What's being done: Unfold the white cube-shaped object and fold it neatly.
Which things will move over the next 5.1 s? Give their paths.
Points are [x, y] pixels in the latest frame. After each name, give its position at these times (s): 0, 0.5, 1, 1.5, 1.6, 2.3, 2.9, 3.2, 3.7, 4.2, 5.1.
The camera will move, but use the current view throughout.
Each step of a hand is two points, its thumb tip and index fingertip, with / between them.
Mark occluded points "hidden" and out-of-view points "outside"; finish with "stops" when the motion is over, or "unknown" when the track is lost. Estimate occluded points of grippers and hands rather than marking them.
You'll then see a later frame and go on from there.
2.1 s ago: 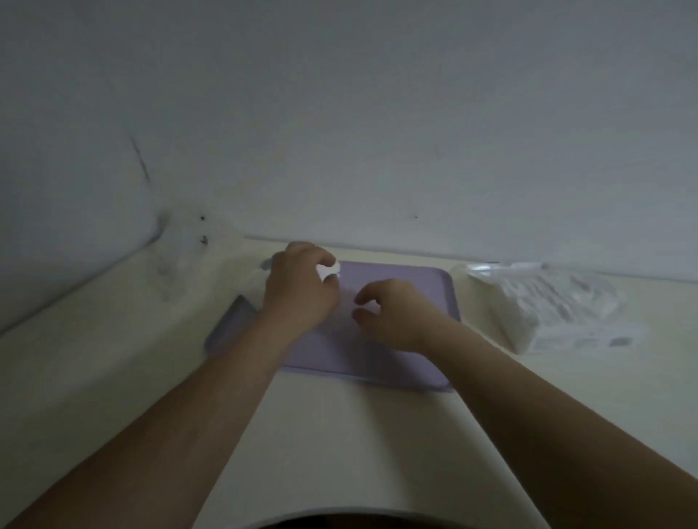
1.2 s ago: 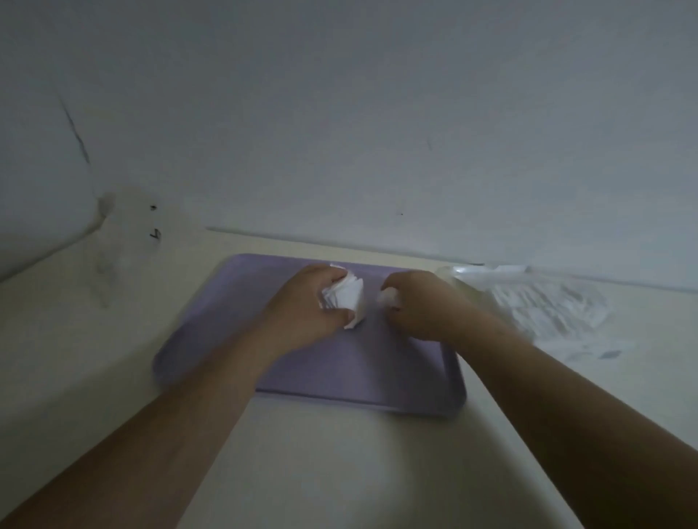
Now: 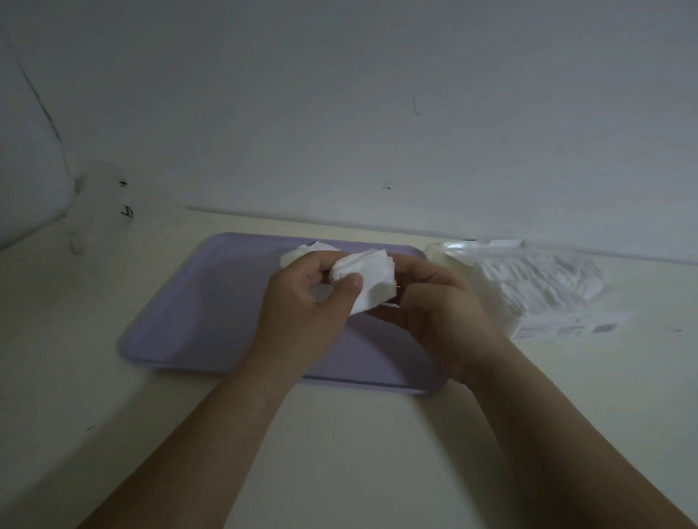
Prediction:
thin bunch of white cotton pads: [365, 279] [377, 274] [377, 277] [375, 276] [374, 273] [374, 284] [382, 292] [387, 304] [410, 276] [413, 283] [396, 298]
small stack of white cotton pads: hidden hidden [368, 322] [368, 322] [368, 322] [368, 322] [368, 322] [371, 320] [376, 317] [383, 338] [383, 349]
left hand: [354, 277]/[356, 262] [351, 270]/[364, 253] [355, 281]/[357, 259] [351, 289]/[353, 260] [354, 288]/[353, 258] [354, 286]/[355, 267] [358, 294]/[355, 268] [364, 300]/[354, 274] [356, 314]/[369, 298] [344, 322]/[367, 308] [357, 279]/[364, 281]
right hand: [393, 305]/[365, 268] [388, 275]/[398, 240] [385, 275]/[389, 260] [360, 308]/[370, 269] [371, 291]/[375, 268] [376, 289]/[372, 253] [372, 304]/[373, 287] [367, 310]/[366, 292] [422, 261]/[415, 247] [419, 282]/[422, 269] [417, 293]/[424, 278]

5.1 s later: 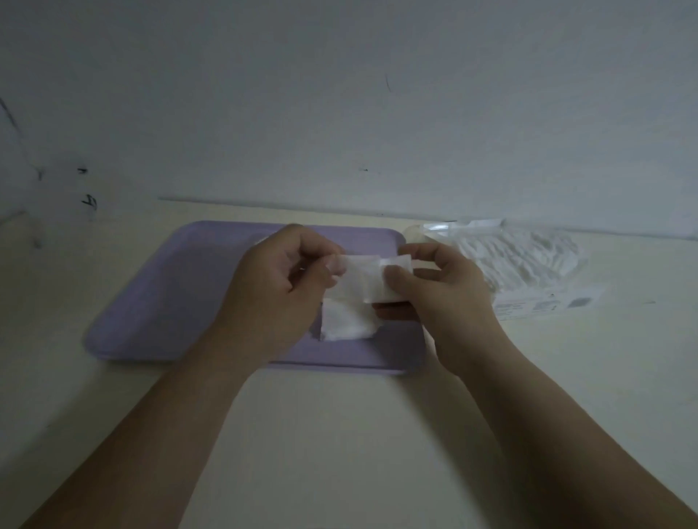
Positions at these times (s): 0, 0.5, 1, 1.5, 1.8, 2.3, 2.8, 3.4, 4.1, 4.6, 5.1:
thin bunch of white cotton pads: [371, 278] [363, 281] [361, 290] [359, 276] [359, 275] [358, 273] [371, 277] [371, 282] [369, 266] [376, 277] [371, 278]
left hand: [328, 260]/[335, 261] [349, 274]/[344, 249] [352, 279]/[351, 272] [347, 272]/[349, 252] [341, 264]/[351, 263] [349, 277]/[347, 248] [349, 288]/[350, 268] [350, 277]/[359, 261] [322, 253]/[326, 231] [331, 259]/[337, 275] [345, 272]/[325, 290]
right hand: [392, 273]/[400, 258] [380, 282]/[366, 276] [374, 278]/[368, 281] [381, 273]/[370, 275] [380, 275]/[377, 280] [372, 292]/[366, 279] [391, 271]/[381, 266] [378, 279]/[364, 274] [383, 275]/[374, 258] [391, 267]/[378, 260] [394, 269]/[379, 264]

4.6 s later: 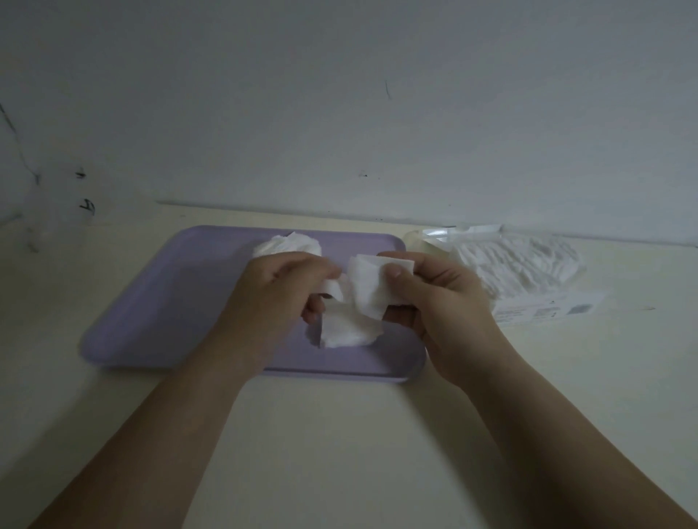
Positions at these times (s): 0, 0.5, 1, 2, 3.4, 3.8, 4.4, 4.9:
thin bunch of white cotton pads: [376, 284] [370, 285] [370, 285] [367, 294] [372, 286] [362, 284] [362, 283] [371, 289]
left hand: [331, 266]/[337, 282] [345, 279]/[325, 297] [356, 279]/[338, 296] [358, 287]/[336, 300] [360, 283]/[356, 256] [356, 282]/[347, 259] [361, 276]/[348, 250] [352, 274]/[351, 273]
right hand: [391, 274]/[378, 266] [394, 276]/[379, 271] [385, 280]/[360, 272] [376, 288]/[355, 283] [376, 292]/[356, 277] [378, 280]/[353, 272] [380, 276]/[348, 270] [376, 282]/[357, 274]

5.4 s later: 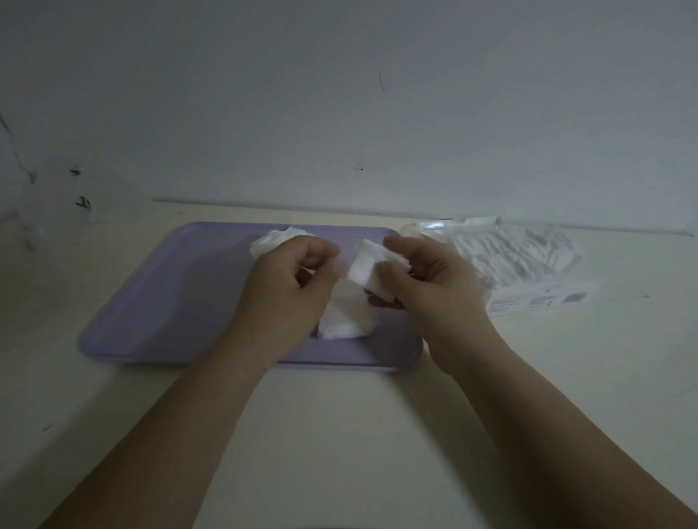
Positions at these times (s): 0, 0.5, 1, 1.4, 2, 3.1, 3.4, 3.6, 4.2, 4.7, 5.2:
thin bunch of white cotton pads: [375, 268] [392, 272] [363, 282] [359, 286] [374, 276] [364, 276] [363, 283] [367, 287] [368, 278] [366, 265] [366, 273]
left hand: [331, 264]/[335, 259] [347, 313]/[337, 309] [349, 282]/[349, 266] [346, 280]/[341, 272] [354, 310]/[336, 292] [337, 269]/[345, 270] [346, 277]/[344, 276] [351, 283]/[347, 277] [345, 273]/[350, 284] [332, 266]/[336, 281] [341, 270]/[351, 280]
right hand: [386, 271]/[387, 248] [401, 275]/[398, 258] [383, 276]/[374, 262] [383, 281]/[367, 256] [384, 274]/[386, 252] [381, 277]/[379, 260] [376, 282]/[362, 271] [380, 285]/[361, 274] [382, 270]/[372, 260] [400, 250]/[394, 235] [380, 265]/[388, 264]

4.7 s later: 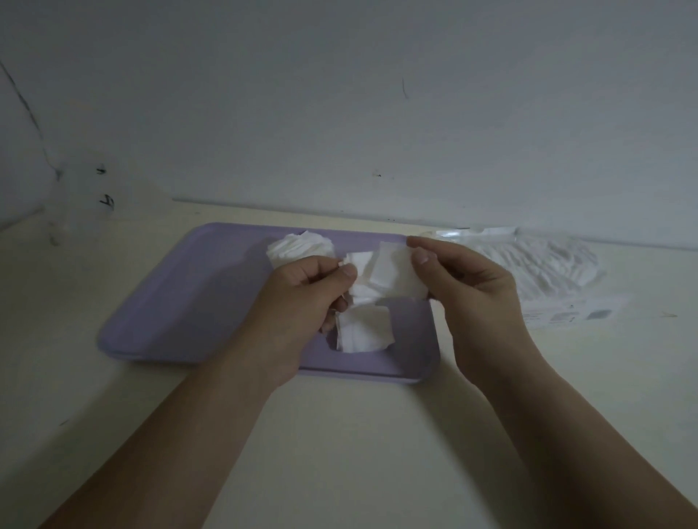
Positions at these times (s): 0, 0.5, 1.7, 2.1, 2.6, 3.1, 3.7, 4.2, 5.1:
thin bunch of white cotton pads: [385, 273] [385, 281] [385, 292] [384, 281] [383, 298] [380, 298] [379, 292] [385, 280] [411, 272]
left hand: [350, 273]/[353, 288] [359, 277]/[369, 287] [362, 279]/[370, 281] [345, 270]/[357, 284] [360, 272]/[373, 278] [361, 273]/[364, 278] [365, 286]/[367, 288] [361, 276]/[379, 273] [342, 281]/[335, 276]
right hand: [421, 258]/[415, 244] [400, 273]/[407, 272] [394, 282]/[393, 276] [407, 272]/[409, 268] [398, 292]/[405, 272] [396, 289]/[389, 274] [392, 288]/[377, 267] [387, 281]/[389, 251] [416, 274]/[415, 274]

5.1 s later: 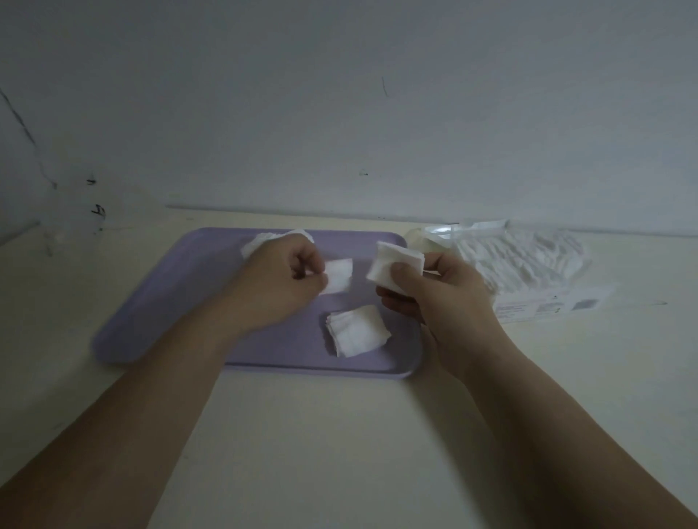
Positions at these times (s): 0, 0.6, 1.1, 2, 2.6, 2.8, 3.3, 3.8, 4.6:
thin bunch of white cotton pads: [395, 268] [369, 278] [363, 276] [390, 262] [387, 281] [391, 273] [370, 274] [365, 282] [365, 277]
small stack of white cotton pads: [357, 330] [357, 330] [357, 330] [360, 317] [351, 317] [352, 315] [341, 319] stops
left hand: [327, 280]/[320, 275] [354, 282]/[349, 252] [354, 275]/[345, 250] [354, 318]/[345, 285] [351, 323]/[343, 303] [348, 321]/[333, 313] [345, 278]/[351, 269] [353, 285]/[353, 274] [345, 269]/[357, 274]
right hand: [399, 270]/[400, 270] [376, 280]/[365, 274] [381, 270]/[358, 274] [399, 266]/[401, 255] [397, 284]/[392, 245] [399, 276]/[399, 240] [378, 276]/[387, 262] [381, 276]/[368, 266] [374, 270]/[374, 247]

